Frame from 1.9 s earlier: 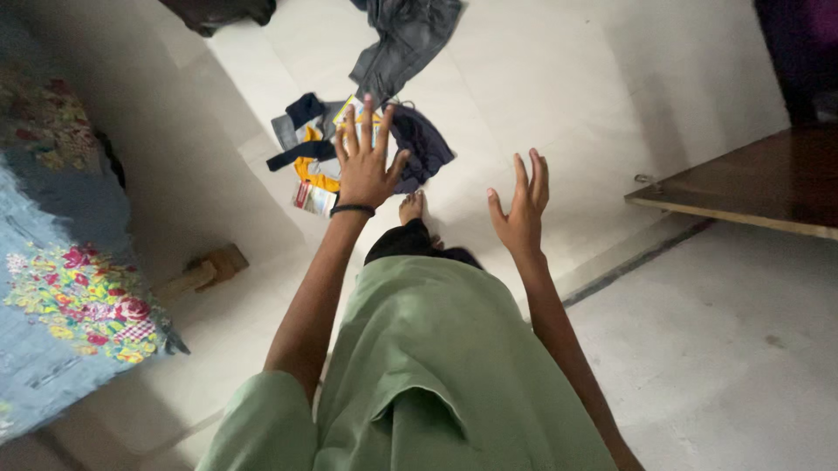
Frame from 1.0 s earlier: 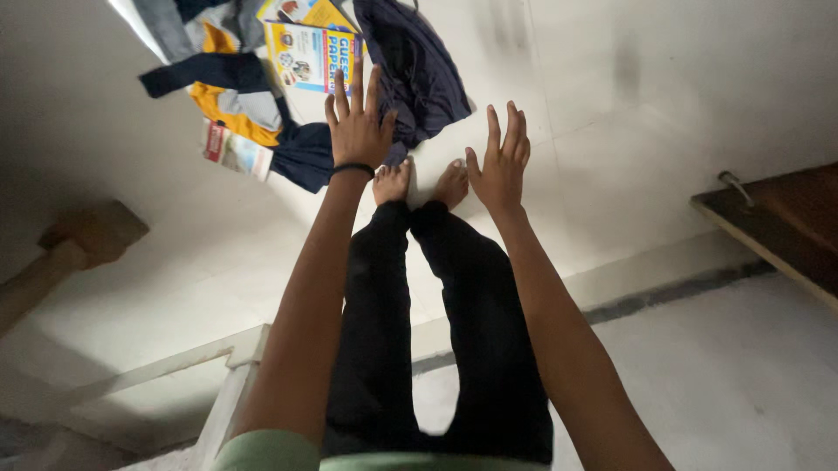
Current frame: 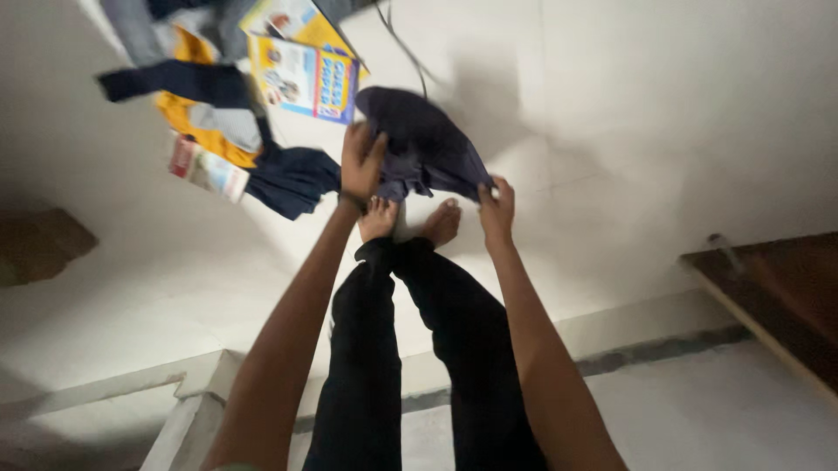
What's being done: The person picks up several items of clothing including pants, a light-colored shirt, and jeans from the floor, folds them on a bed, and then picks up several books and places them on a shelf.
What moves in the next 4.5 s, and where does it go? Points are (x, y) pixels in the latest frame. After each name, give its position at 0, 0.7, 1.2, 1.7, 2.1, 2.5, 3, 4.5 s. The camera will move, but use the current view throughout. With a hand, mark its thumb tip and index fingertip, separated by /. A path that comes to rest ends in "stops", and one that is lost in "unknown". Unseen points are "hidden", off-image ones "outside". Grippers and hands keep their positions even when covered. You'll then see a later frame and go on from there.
dark purple shorts: (416, 144) outside hidden hidden hidden hidden hidden hidden
left hand: (381, 140)/(374, 132) outside unknown

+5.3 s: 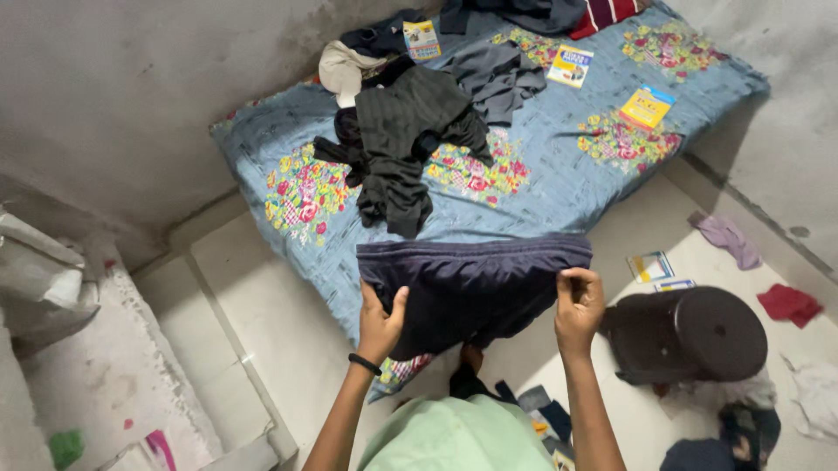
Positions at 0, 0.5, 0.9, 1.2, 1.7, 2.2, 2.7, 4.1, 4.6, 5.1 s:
dark purple shorts: (469, 288) (502, 210) (503, 198) (500, 187) (493, 131) (446, 128) stops
left hand: (405, 289)/(366, 263) (453, 234)/(412, 213) (449, 214)/(413, 191) (441, 196)/(413, 172) (435, 137)/(404, 120) (409, 141)/(391, 138) (472, 193)/(450, 179) (607, 186)/(600, 152) (677, 180)/(678, 149) (734, 172)/(743, 145)
right hand: (561, 276)/(565, 275) (563, 223)/(576, 188) (568, 200)/(585, 169) (571, 181)/(580, 155) (561, 118)/(568, 94) (486, 112)/(486, 85) (509, 170)/(504, 145) (652, 181)/(680, 156) (740, 201)/(779, 179) (813, 237)/outside

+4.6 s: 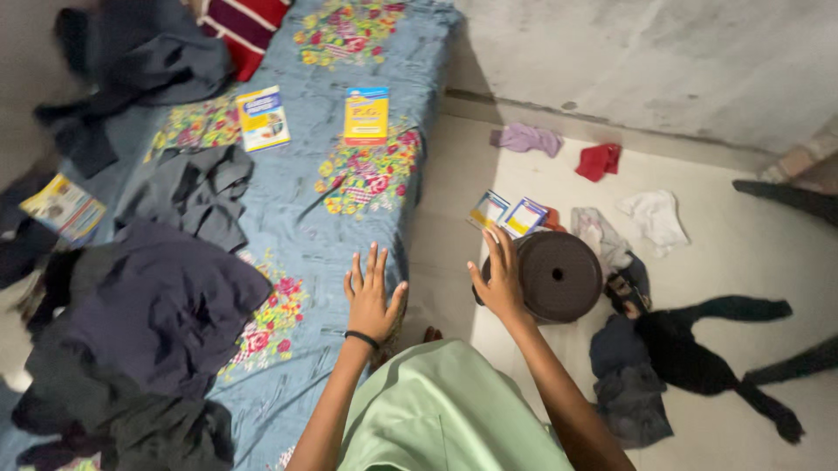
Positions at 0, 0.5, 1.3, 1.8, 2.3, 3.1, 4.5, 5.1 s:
left hand: (404, 285)/(382, 250) (449, 234)/(439, 196) (488, 174)/(489, 136) (513, 141)/(522, 99) (559, 113)/(573, 74) (567, 58)/(585, 37) (542, 126)/(550, 119) (519, 149)/(532, 137)
right hand: (471, 262)/(486, 229) (549, 250)/(580, 227) (566, 207)/(604, 191) (591, 168)/(626, 151) (612, 155)/(650, 144) (589, 100)/(619, 93) (567, 136)/(582, 129) (528, 154)/(542, 150)

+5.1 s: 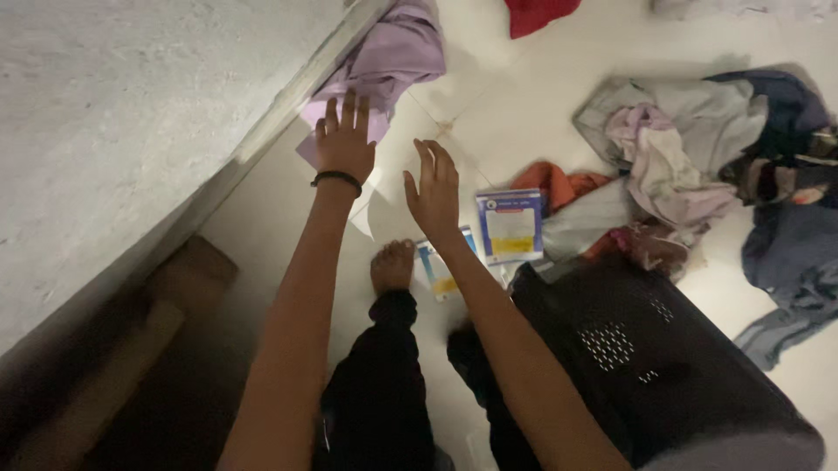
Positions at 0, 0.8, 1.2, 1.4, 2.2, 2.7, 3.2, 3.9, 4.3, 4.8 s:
lilac printed shirt: (386, 68) (383, 151) (405, 410) outside hidden hidden hidden hidden hidden outside
left hand: (372, 144)/(363, 95) (402, 271)/(408, 263) unknown
right hand: (405, 175)/(419, 141) (411, 186)/(422, 157) (430, 351)/(438, 295) outside/(432, 443) unknown

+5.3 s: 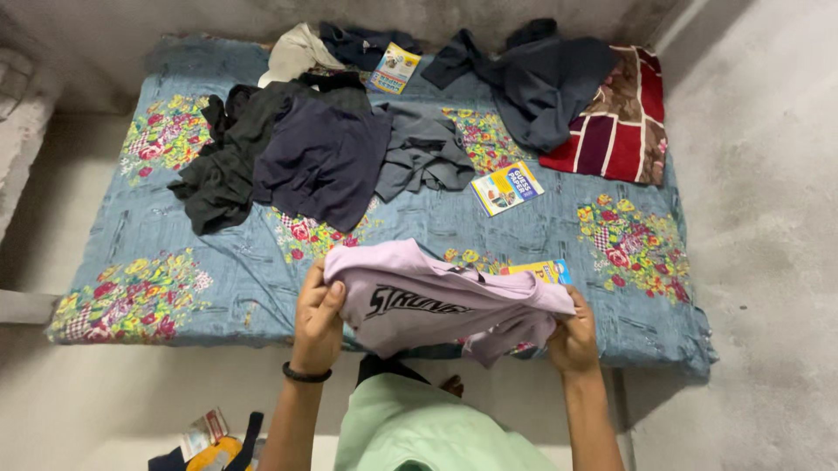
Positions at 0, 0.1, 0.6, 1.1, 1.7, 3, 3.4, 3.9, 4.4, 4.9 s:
dark purple shorts: (321, 160) (321, 160) (321, 160) (321, 160) (288, 157) (333, 86) stops
lilac printed shirt: (445, 301) (428, 285) (321, 128) (336, 146) (350, 166) (348, 27) stops
charcoal trousers: (229, 167) (229, 167) (229, 167) (229, 167) (255, 165) (289, 56) (312, 77) stops
grey garment: (422, 150) (422, 150) (422, 150) (422, 150) (439, 163) (384, 120) stops
left hand: (340, 287)/(343, 254) (328, 276)/(325, 239) (232, 87)/(226, 65) (285, 158)/(258, 143) (308, 184)/(289, 187) (288, 76)/(289, 59) (330, 174)/(324, 161) (249, 280)/(219, 261) (210, 316)/(177, 302) (146, 378)/(104, 371)
right hand: (560, 304)/(551, 287) (547, 292)/(540, 270) (432, 106)/(436, 83) (390, 159)/(410, 138) (364, 182)/(383, 175) (362, 195)/(359, 201) (358, 156)/(357, 154) (314, 239)/(307, 207) (269, 277)/(247, 245) (177, 336)/(141, 305)

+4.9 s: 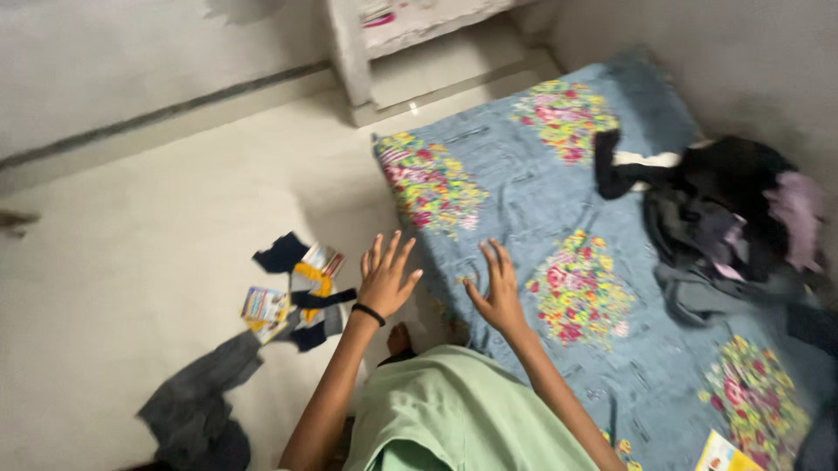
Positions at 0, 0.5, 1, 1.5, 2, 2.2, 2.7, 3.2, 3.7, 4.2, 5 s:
yellow, navy and striped shirt: (310, 290) (310, 290) (310, 290) (310, 290) (310, 290) (310, 290) (310, 290) (311, 293) (301, 295) (233, 269) (156, 222)
left hand: (418, 272)/(410, 239) (320, 272)/(293, 246) (260, 296)/(222, 289) (260, 283)/(226, 287) (276, 303)/(252, 300) (281, 305)/(257, 299) (304, 301)/(277, 297) (325, 307)/(300, 306) (315, 303)/(306, 308) (222, 319)/(218, 317) (126, 289)/(95, 298)
right hand: (466, 281)/(482, 244) (377, 263)/(370, 217) (331, 237)/(309, 199) (307, 232)/(277, 208) (301, 254)/(279, 234) (304, 265)/(283, 249) (315, 268)/(292, 266) (311, 277)/(293, 282) (310, 277)/(302, 276) (251, 214)/(240, 214) (159, 163)/(144, 162)

